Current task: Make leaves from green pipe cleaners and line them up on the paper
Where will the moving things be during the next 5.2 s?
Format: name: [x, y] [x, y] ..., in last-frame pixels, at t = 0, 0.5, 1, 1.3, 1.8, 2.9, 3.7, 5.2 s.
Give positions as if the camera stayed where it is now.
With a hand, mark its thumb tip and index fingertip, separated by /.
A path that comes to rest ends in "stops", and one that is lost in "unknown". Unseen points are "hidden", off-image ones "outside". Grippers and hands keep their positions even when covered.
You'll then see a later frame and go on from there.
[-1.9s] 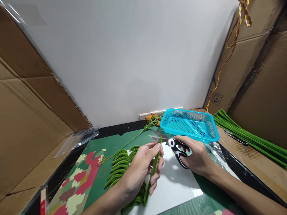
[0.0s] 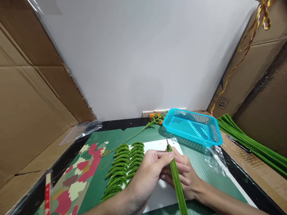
green pipe cleaner: [177, 180] [177, 182] [179, 188] [179, 189] [179, 189] [179, 189] [162, 175] [173, 197]
green pipe cleaner piece: hidden hidden hidden hidden hidden hidden [163, 177] [166, 184]
left hand: [180, 151]/[187, 167] [177, 149]/[185, 162] [182, 151]/[187, 165] [180, 150]/[187, 161] [180, 150]/[188, 162] [179, 153]/[186, 167] [174, 157]/[170, 175] [184, 176]/[188, 188]
right hand: [163, 172]/[166, 165] [165, 173]/[169, 166] [168, 173]/[171, 163] [170, 174]/[172, 163] [167, 173]/[172, 164] [169, 165]/[172, 161] [174, 152]/[167, 142] [174, 147]/[167, 138]

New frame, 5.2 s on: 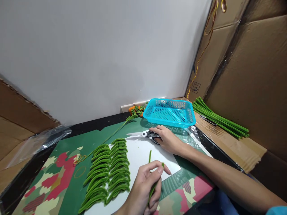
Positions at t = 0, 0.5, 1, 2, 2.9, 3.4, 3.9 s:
green pipe cleaner: [155, 184] [185, 208] [171, 183] hidden [142, 174] [141, 176] [142, 179]
left hand: [163, 163]/[168, 171] [190, 205]/outside [170, 179]/[176, 189] unknown
right hand: [156, 137]/[148, 131] [158, 141]/[151, 136] [158, 141]/[154, 139] [155, 156]/[150, 155] [150, 158]/[149, 161] [147, 158]/[148, 160] [149, 158]/[149, 161]

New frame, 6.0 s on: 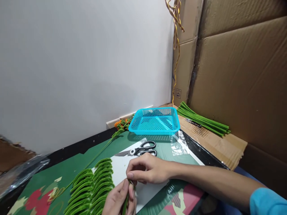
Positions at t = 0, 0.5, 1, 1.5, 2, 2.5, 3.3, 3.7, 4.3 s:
green pipe cleaner: [126, 199] [129, 181] [130, 188] [133, 209] [135, 209] [137, 184] [141, 180] [138, 174] [135, 181]
right hand: [127, 181]/[130, 183] [126, 173]/[132, 177] [126, 168]/[133, 176] [129, 172]/[134, 179] [135, 165]/[137, 173] [138, 162]/[144, 167] [138, 164]/[139, 161] [133, 171]/[132, 163] [144, 168]/[131, 174]

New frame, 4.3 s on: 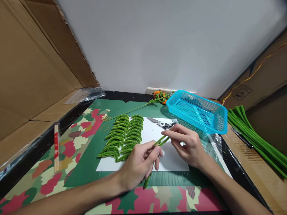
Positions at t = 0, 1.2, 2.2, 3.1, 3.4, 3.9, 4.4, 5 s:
black and white scissors: [164, 125] [164, 125] [164, 125] [164, 125] [164, 125] [164, 125] [165, 125] [166, 135]
green pipe cleaner: [161, 142] [162, 138] [164, 144] [167, 145] [165, 143] [165, 144] [169, 147] [142, 108]
left hand: [161, 147]/[161, 158] [155, 137]/[156, 151] [157, 142]/[155, 157] [160, 146]/[157, 157] [159, 144]/[157, 154] [160, 143]/[157, 154] [159, 151]/[156, 163] [134, 114]/[135, 124]
right hand: [173, 137]/[161, 134] [168, 139]/[170, 139] [171, 142]/[173, 145] [174, 143]/[177, 146] [173, 140]/[178, 145] [173, 141]/[176, 144] [172, 132]/[169, 125] [171, 131]/[167, 126]

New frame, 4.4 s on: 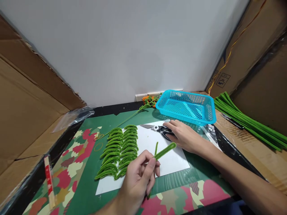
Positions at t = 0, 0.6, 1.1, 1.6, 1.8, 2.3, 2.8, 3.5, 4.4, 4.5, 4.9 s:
black and white scissors: [159, 130] [161, 139] [161, 140] [160, 132] [161, 124] [163, 131] [159, 146] [159, 149] [156, 156] [155, 155] [159, 158]
green pipe cleaner: [164, 152] [129, 121] [122, 118] [124, 119] [120, 118] [120, 121] [120, 126] [125, 129] [135, 144] [136, 143] [134, 146]
left hand: [154, 158]/[155, 171] [121, 129]/[125, 138] [114, 125]/[119, 134] [116, 125]/[120, 134] [113, 125]/[116, 133] [111, 126]/[110, 138] [113, 130]/[110, 144] [117, 133]/[113, 148] [127, 140]/[122, 151] [127, 139]/[122, 149] [127, 137]/[130, 144]
right hand: [167, 134]/[163, 128] [165, 134]/[161, 130] [170, 145]/[160, 134] [168, 137]/[166, 125] [167, 131]/[170, 120] [178, 153]/[156, 132] [187, 157]/[149, 152] [188, 162]/[149, 155] [176, 194]/[153, 164] [169, 189]/[151, 161] [161, 187]/[151, 151]

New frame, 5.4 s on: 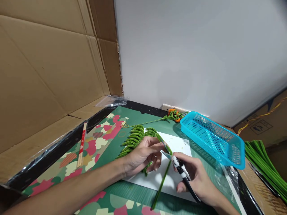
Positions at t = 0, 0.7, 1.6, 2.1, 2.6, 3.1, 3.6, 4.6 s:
left hand: [167, 144]/[166, 151] [170, 146]/[169, 156] [168, 145]/[169, 155] [170, 147]/[171, 157] [170, 146]/[173, 159] [171, 147]/[173, 159] [171, 146]/[173, 158] [167, 139]/[166, 148]
right hand: [179, 195]/[170, 164] [186, 197]/[170, 166] [182, 192]/[169, 161] [188, 198]/[168, 160] [190, 198]/[169, 167] [187, 196]/[174, 176] [185, 194]/[181, 181] [176, 189]/[171, 164]

